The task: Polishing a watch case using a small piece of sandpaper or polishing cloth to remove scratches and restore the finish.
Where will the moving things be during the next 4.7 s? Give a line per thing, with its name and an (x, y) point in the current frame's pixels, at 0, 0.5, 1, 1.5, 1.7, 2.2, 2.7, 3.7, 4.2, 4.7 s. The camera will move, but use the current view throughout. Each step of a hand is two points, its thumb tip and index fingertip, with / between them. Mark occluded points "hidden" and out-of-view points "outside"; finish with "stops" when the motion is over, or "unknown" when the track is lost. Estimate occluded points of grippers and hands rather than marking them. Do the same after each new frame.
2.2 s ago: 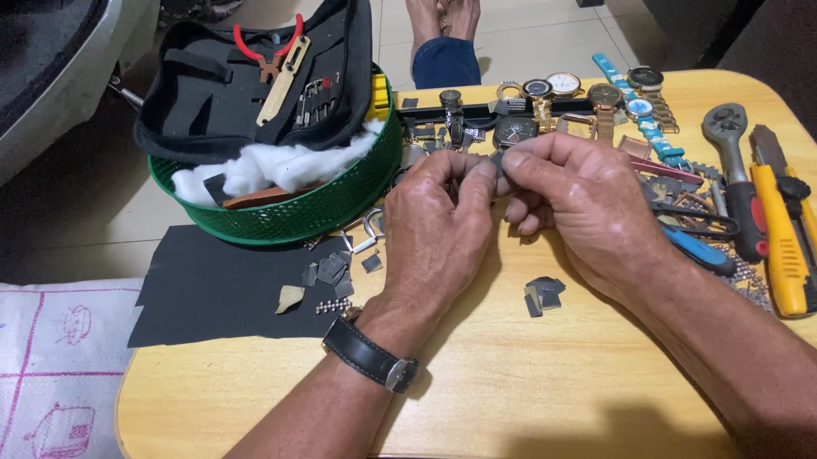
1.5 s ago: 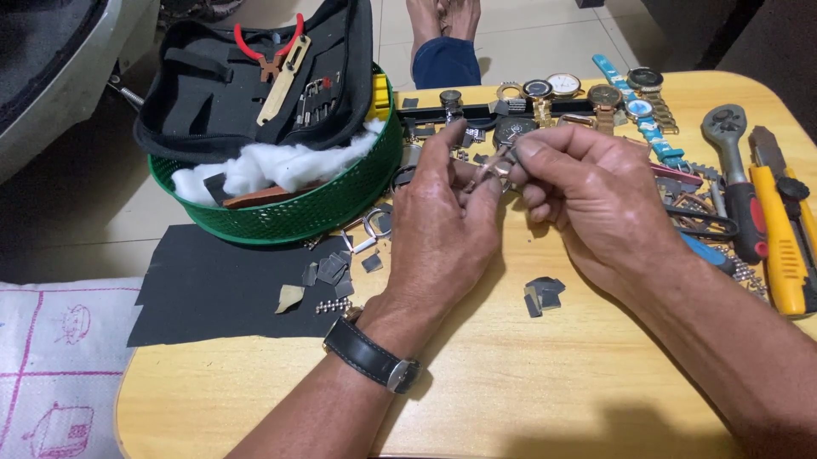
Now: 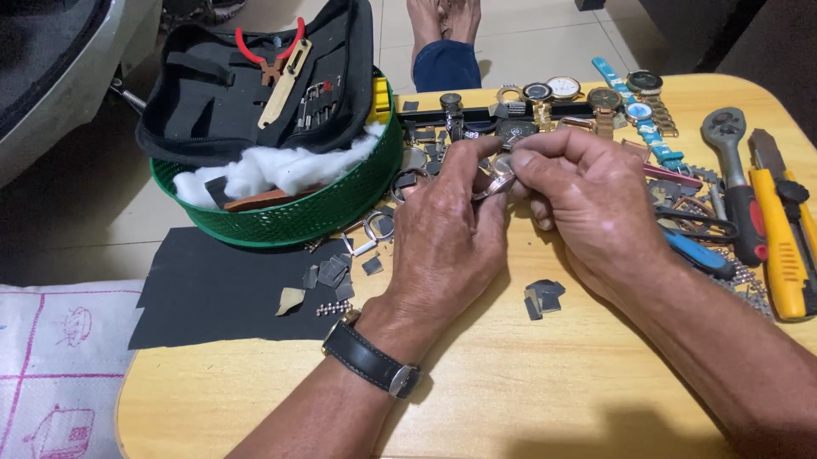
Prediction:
left hand: (494, 198)/(499, 148) (496, 196)/(499, 146) (500, 195)/(500, 146) (493, 197)/(498, 146) (498, 196)/(501, 146) (499, 194)/(499, 143) (493, 201)/(502, 146) (495, 199)/(500, 144) (500, 195)/(502, 147) (508, 189)/(497, 170)
right hand: (518, 159)/(515, 151) (509, 166)/(507, 154) (514, 160)/(515, 149) (507, 171)/(505, 157) (514, 159)/(516, 148) (518, 160)/(515, 149) (503, 173)/(503, 161) (506, 167)/(508, 161) (512, 163)/(512, 159) (526, 158)/(523, 161)

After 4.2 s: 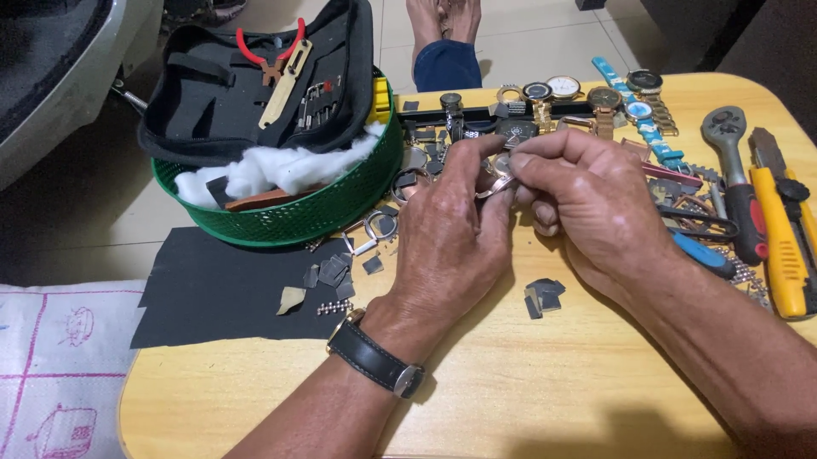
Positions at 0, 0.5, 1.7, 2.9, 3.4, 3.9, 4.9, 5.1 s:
left hand: (501, 193)/(503, 144) (509, 186)/(498, 168) (508, 186)/(497, 203) (513, 186)/(507, 200) (512, 190)/(498, 206) (511, 189)/(512, 190) (503, 191)/(504, 183) (504, 193)/(502, 189)

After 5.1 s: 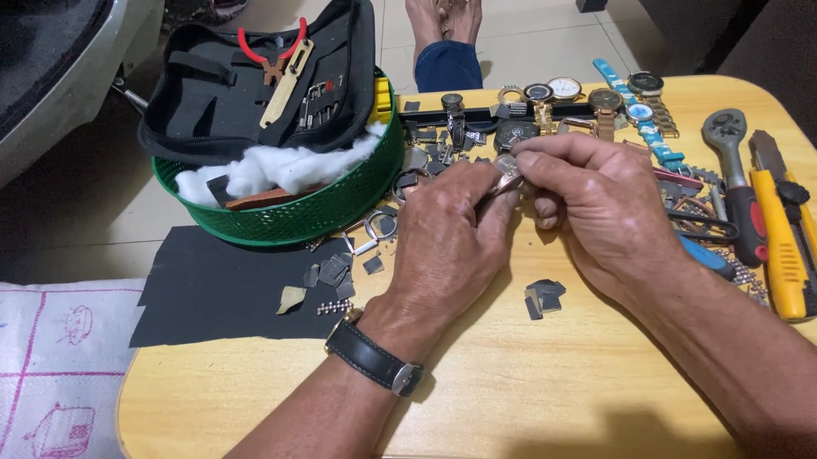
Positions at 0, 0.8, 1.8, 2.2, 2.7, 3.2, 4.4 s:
left hand: (507, 197)/(506, 193) (503, 198)/(508, 196) (501, 193)/(493, 211) (498, 192)/(492, 211) (500, 192)/(491, 210) (501, 194)/(500, 190) (506, 195)/(505, 190)
right hand: (517, 163)/(512, 154) (516, 171)/(511, 161) (528, 157)/(524, 144) (527, 156)/(529, 147) (518, 152)/(518, 151) stops

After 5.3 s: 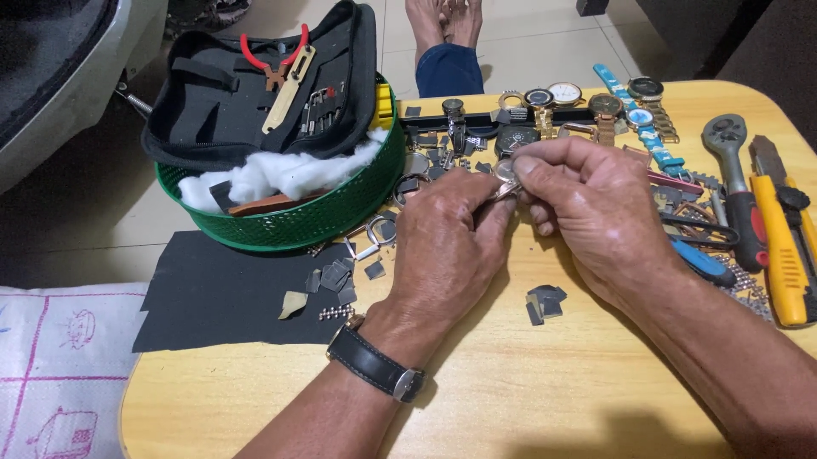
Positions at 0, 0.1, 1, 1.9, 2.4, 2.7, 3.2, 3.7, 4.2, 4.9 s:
rose-gold metal watch case: (502, 190) (504, 190) (499, 183) (494, 186) (496, 187) (495, 185) (493, 186) (489, 186) stops
small dark sandpaper piece: (513, 167) (518, 165) (530, 153) (508, 167) (517, 164) (510, 166) (508, 171) (505, 172) (504, 171) (497, 173)
left hand: (508, 204)/(508, 201) (509, 204)/(500, 214) (503, 195)/(495, 208) (501, 196)/(502, 204) (503, 197)/(504, 200) (503, 194)/(494, 211) (502, 195)/(491, 213) (501, 193)/(490, 211) (501, 193)/(498, 202) (495, 192)/(493, 211)
right hand: (518, 168)/(514, 160) (521, 164)/(519, 159) (532, 159)/(545, 146) (520, 175)/(515, 158) (529, 171)/(520, 153) (522, 171)/(515, 156) (521, 174)/(514, 158) (519, 174)/(511, 158) (519, 174)/(513, 156) (514, 176)/(504, 161)

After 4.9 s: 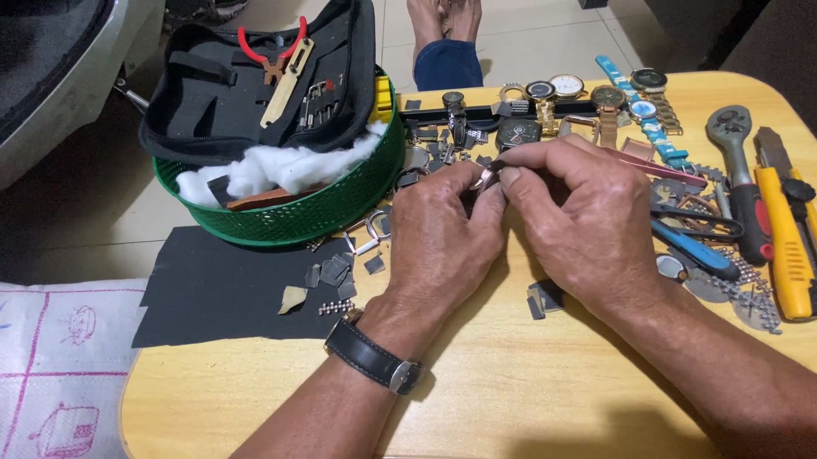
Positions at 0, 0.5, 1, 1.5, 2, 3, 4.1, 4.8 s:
rose-gold metal watch case: (483, 180) (487, 175) (485, 175) (491, 173) (497, 175) (497, 182) (493, 173) (499, 170)
small dark sandpaper piece: (497, 166) (510, 156) (503, 161) (529, 144) (520, 157) (531, 148) (518, 157) (526, 141)
left hand: (494, 185)/(493, 204) (505, 179)/(497, 204) (502, 180)/(492, 204) (505, 181)/(506, 186) stops
right hand: (513, 168)/(503, 154) (527, 161)/(517, 147) (516, 164)/(509, 151) (540, 149)/(532, 139) (522, 165)/(519, 153) (521, 164)/(538, 141) (524, 165)/(521, 149) (523, 159)/(527, 132)

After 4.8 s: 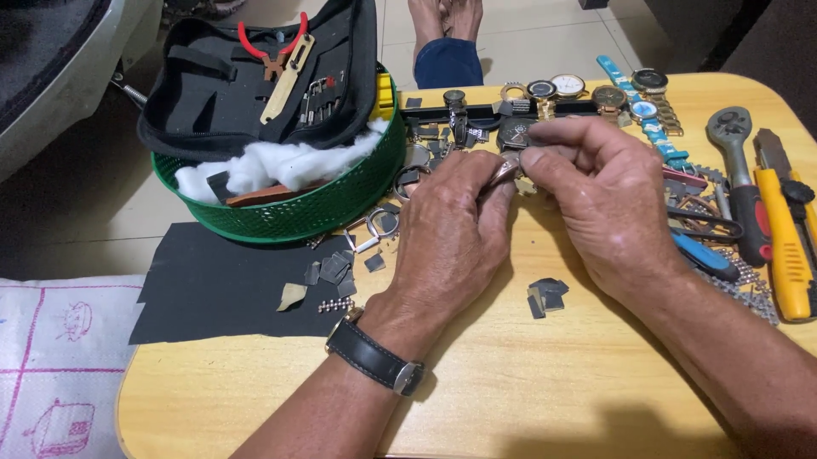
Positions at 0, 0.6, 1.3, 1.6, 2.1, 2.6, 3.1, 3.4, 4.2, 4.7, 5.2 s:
rose-gold metal watch case: (502, 171) (500, 173) (511, 183) (494, 175) (508, 183) (482, 160) (499, 164) (492, 173) (497, 180) (495, 181) (490, 182)
small dark sandpaper piece: (529, 142) (511, 155) (521, 154) (512, 162) (517, 161) (510, 166) (521, 145) (508, 158) (503, 162) (505, 165) (500, 170)
left hand: (503, 189)/(507, 182) (505, 185)/(509, 188) (516, 195)/(526, 179) (507, 180)/(512, 176) (516, 193)/(518, 185) (503, 155)/(477, 127) (519, 174)/(520, 173) (502, 182)/(504, 188) (506, 188)/(509, 191) (501, 191)/(505, 184) (495, 190)/(499, 187)
right hand: (526, 159)/(530, 133) (522, 164)/(508, 148) (530, 156)/(522, 162) (525, 167)/(506, 155) (528, 161)/(519, 170) (521, 166)/(504, 161) (533, 152)/(519, 150) (519, 160)/(504, 145) (511, 162)/(506, 152) (516, 164)/(519, 155) (515, 171)/(504, 153)

